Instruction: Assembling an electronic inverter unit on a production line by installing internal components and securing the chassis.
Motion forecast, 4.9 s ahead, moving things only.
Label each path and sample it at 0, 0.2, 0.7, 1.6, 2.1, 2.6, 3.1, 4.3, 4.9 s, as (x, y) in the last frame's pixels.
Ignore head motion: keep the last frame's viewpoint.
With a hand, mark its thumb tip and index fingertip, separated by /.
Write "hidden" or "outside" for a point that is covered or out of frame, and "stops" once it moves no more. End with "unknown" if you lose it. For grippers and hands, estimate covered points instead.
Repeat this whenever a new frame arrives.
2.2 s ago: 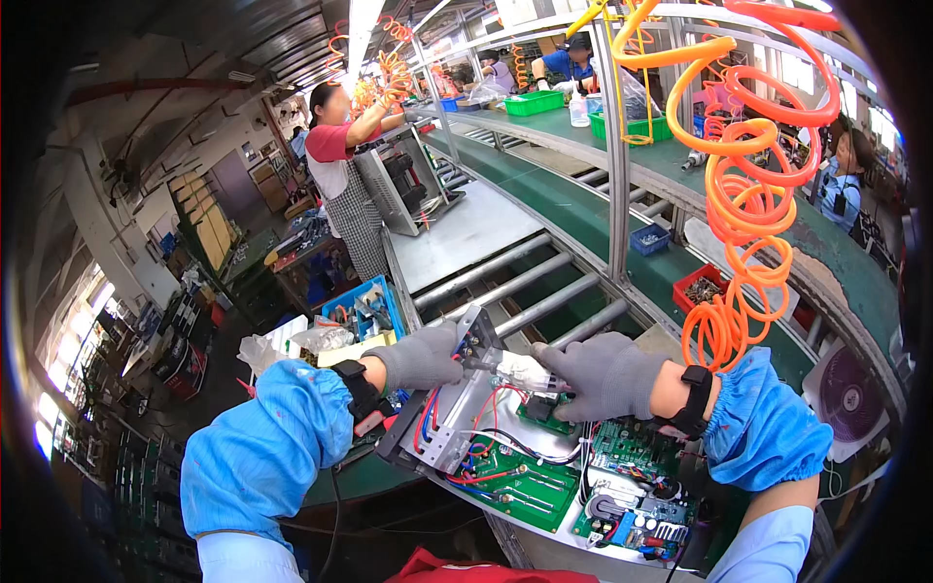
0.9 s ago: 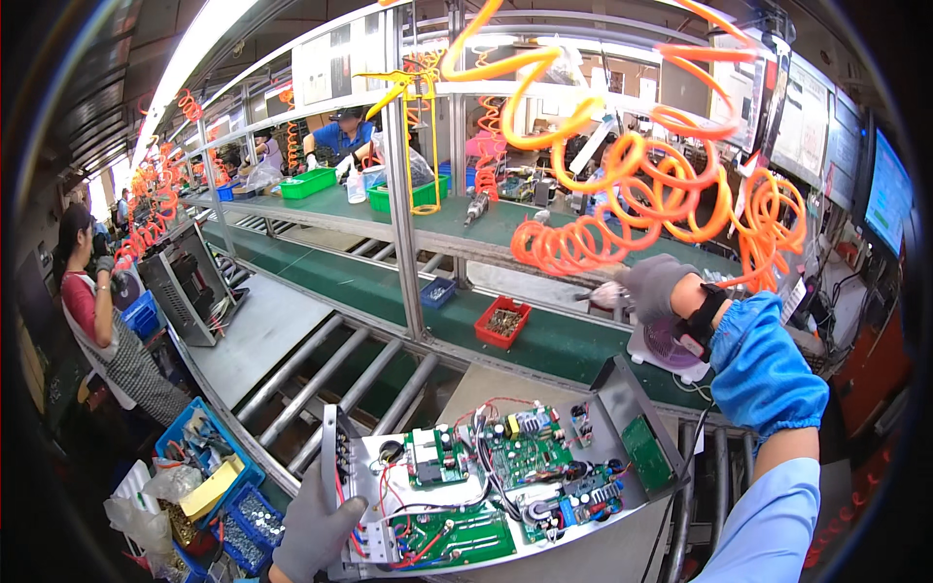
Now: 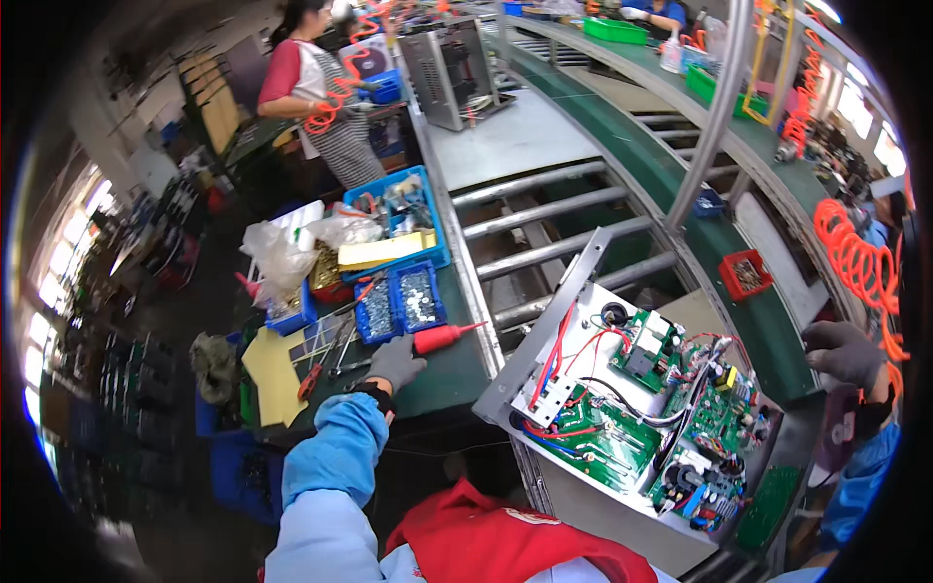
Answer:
red glue bottle: (437, 338) (451, 340) (405, 381) (653, 377) (650, 371) (657, 396) (646, 402) (439, 355) hidden
left hand: (425, 360)/(413, 342) (446, 361)/(437, 334) (401, 376)/(433, 380) (640, 361)/(648, 348) (634, 355)/(641, 338) (639, 376)/(652, 362) (626, 388)/(643, 379) (441, 374)/(428, 356) (560, 414)/(533, 365)
right hand: (819, 352)/(814, 332) (777, 418)/(778, 373) (660, 437)/(669, 401) (635, 333)/(632, 349) (631, 328)/(632, 345) (634, 353)/(638, 362) (624, 366)/(630, 367) (618, 277)/(624, 287) (602, 233)/(592, 241)

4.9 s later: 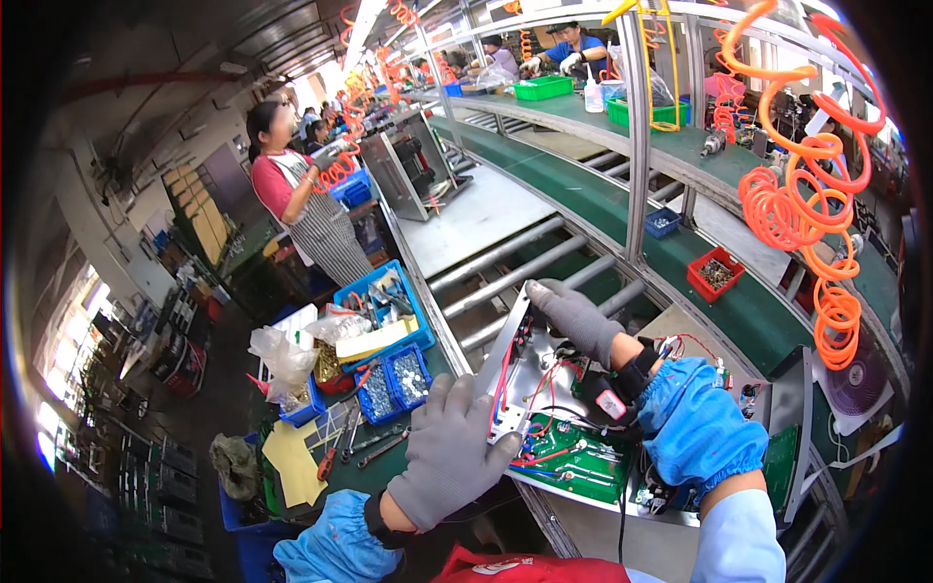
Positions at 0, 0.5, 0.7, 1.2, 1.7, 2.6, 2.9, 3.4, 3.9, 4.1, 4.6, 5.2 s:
open inverter chassis with circuit boards: (612, 430) (625, 431) (626, 427) (628, 429) (626, 428) (590, 405) (588, 408) (628, 419) (659, 428) (681, 470) (702, 497) (678, 497)
left hand: (516, 436)/(485, 401) (543, 379)/(506, 369) (546, 385)/(512, 351) (550, 390)/(514, 350) (529, 428)/(521, 378) (497, 409)/(515, 386) (499, 408)/(515, 385) (544, 297)/(567, 297) (509, 296)/(528, 313) (505, 432)/(522, 439) (537, 516)/(542, 495) (348, 443)/(346, 442)
right hand: (531, 285)/(533, 294) (524, 332)/(520, 311) (521, 345)/(529, 304) (519, 333)/(546, 285) (525, 327)/(542, 296) (546, 320)/(557, 296) (549, 318)/(556, 296) (691, 466)/(729, 438) (829, 443)/(821, 436) (855, 380)/(842, 382) (740, 553)/(743, 553) (442, 537)/(446, 538)

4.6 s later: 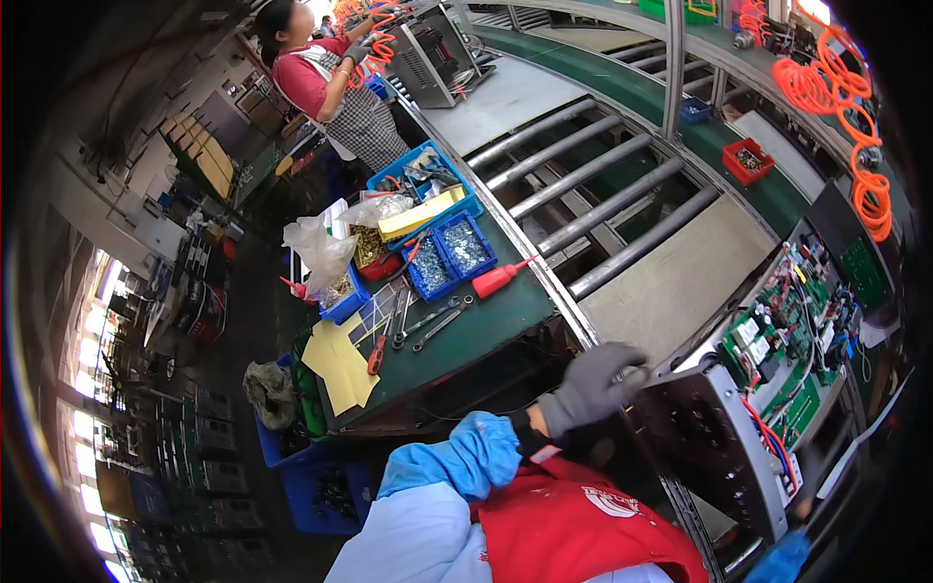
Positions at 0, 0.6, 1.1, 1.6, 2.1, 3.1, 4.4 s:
open inverter chassis with circuit boards: (773, 372) (750, 370) stops
metal tweezers: (399, 313) (399, 313) (411, 293) (394, 302) (376, 311) (377, 337) (355, 352)
sheet of labels: (373, 313) (373, 313) (373, 313) (373, 313) (373, 313) (374, 313) (391, 325)
orange-handled screwdriver: (376, 354) (376, 354) (378, 326) (379, 333) (389, 354) stops
left hand: (639, 379)/(638, 357) (395, 338)/(393, 338) (394, 341)/(388, 337) (398, 345)/(392, 338) (402, 345)/(402, 337) (356, 341)/(352, 328) (354, 356)/(357, 335)
right hand: (788, 454)/(790, 454) (514, 428)/(517, 430) (403, 314)/(412, 305) (414, 315)/(424, 306) (384, 319)/(390, 321) (382, 332)/(383, 329) (362, 357)/(363, 355)

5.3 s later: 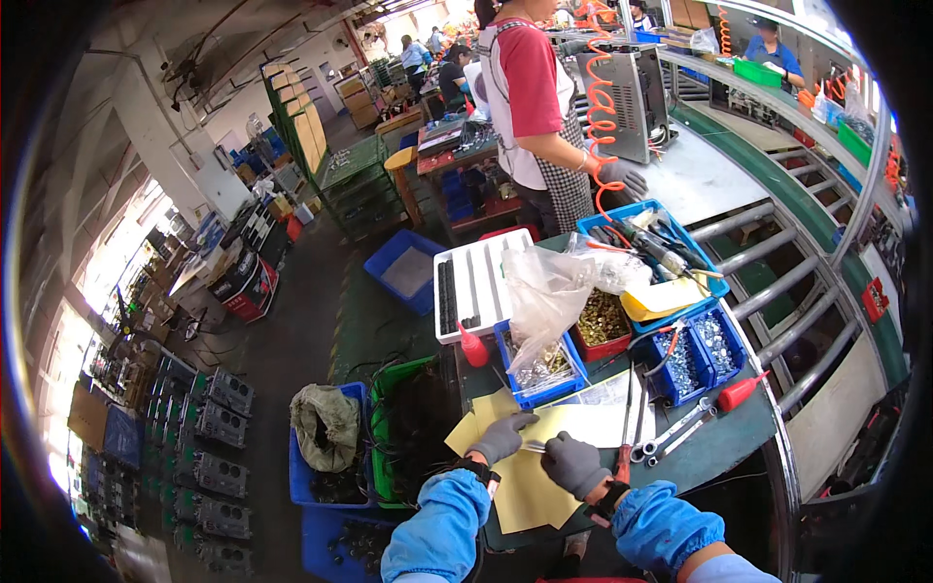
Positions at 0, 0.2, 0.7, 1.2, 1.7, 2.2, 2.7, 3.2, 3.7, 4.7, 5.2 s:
metal tweezers: (535, 446) (615, 436) (813, 537) hidden hidden hidden hidden hidden hidden (660, 481) hidden
small translucent label: (531, 443) (589, 435) (803, 531) hidden hidden hidden hidden hidden hidden hidden hidden
sheet of labels: (580, 418) (593, 410) (606, 410) stops
left hand: (517, 440)/(536, 419) (519, 433)/(532, 419) (788, 531)/(779, 521) unknown
right hand: (544, 456)/(552, 454) (603, 448)/(605, 455) (801, 543)/(794, 542) unknown

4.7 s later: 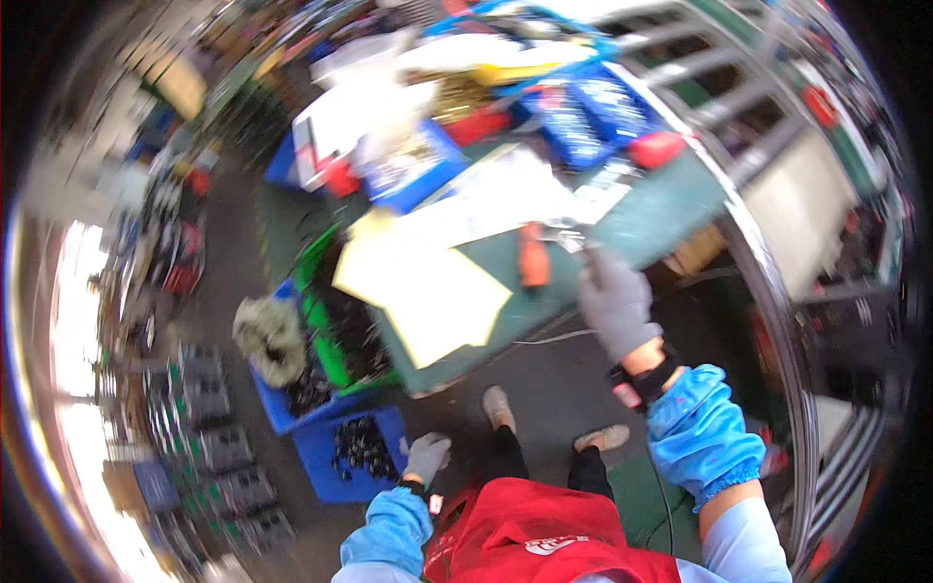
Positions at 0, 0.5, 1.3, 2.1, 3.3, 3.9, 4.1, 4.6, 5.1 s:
black power cable with pink terminals: hidden (385, 330) (288, 300) (303, 579) hidden (815, 529) (785, 545) (728, 555) (755, 487)
pneumatic screwdriver with red coiled hose: hidden hidden hidden hidden hidden outside (794, 568) (751, 572) (786, 499)
left hand: (449, 442)/(451, 441) (392, 337)/(389, 335) (270, 348)/(283, 348) outside (837, 520)/(829, 529) (813, 537)/(805, 539) (782, 556)/(774, 556) (733, 571)/(736, 557) (754, 503)/(743, 506)
right hand: (588, 270)/(588, 251) (595, 242)/(592, 214) (598, 245)/(601, 219) outside/(437, 557) (854, 493)/(851, 496) unknown

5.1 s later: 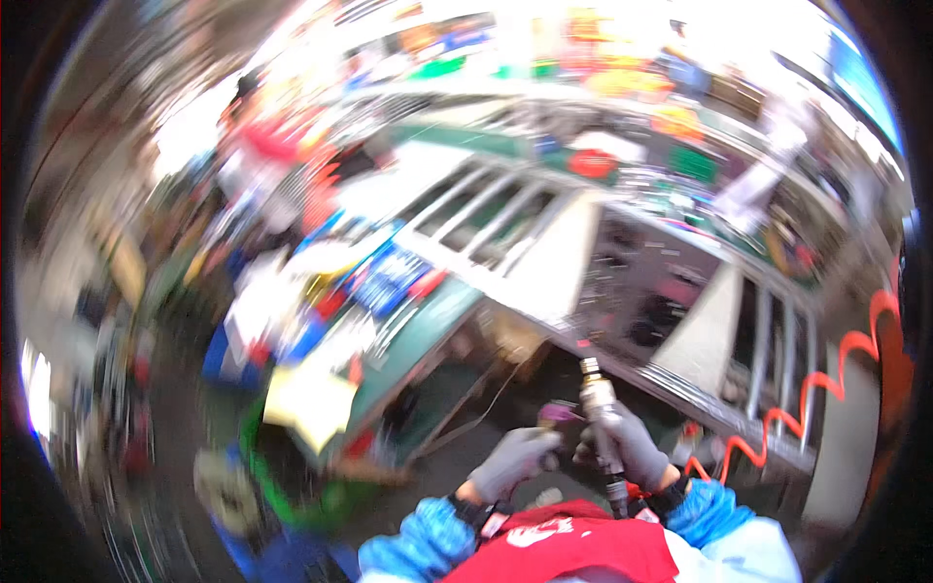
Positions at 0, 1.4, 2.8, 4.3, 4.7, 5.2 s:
black power cable with pink terminals: (548, 426) (591, 297) (580, 293) (587, 298) (574, 246) (568, 277)
pneumatic screwdriver with red coiled hose: (604, 423) (597, 356) (590, 352) (596, 353) (566, 382) (590, 355)
left hand: (555, 435)/(561, 448) (604, 309)/(620, 318) (591, 299)/(599, 312) (599, 308)/(616, 312) (587, 247)/(595, 268) (579, 279)/(577, 299)
right hand: (599, 416)/(587, 405) (631, 328)/(601, 326) (586, 329)/(605, 320) (620, 325)/(590, 328) (558, 361)/(570, 348) (590, 326)/(602, 320)

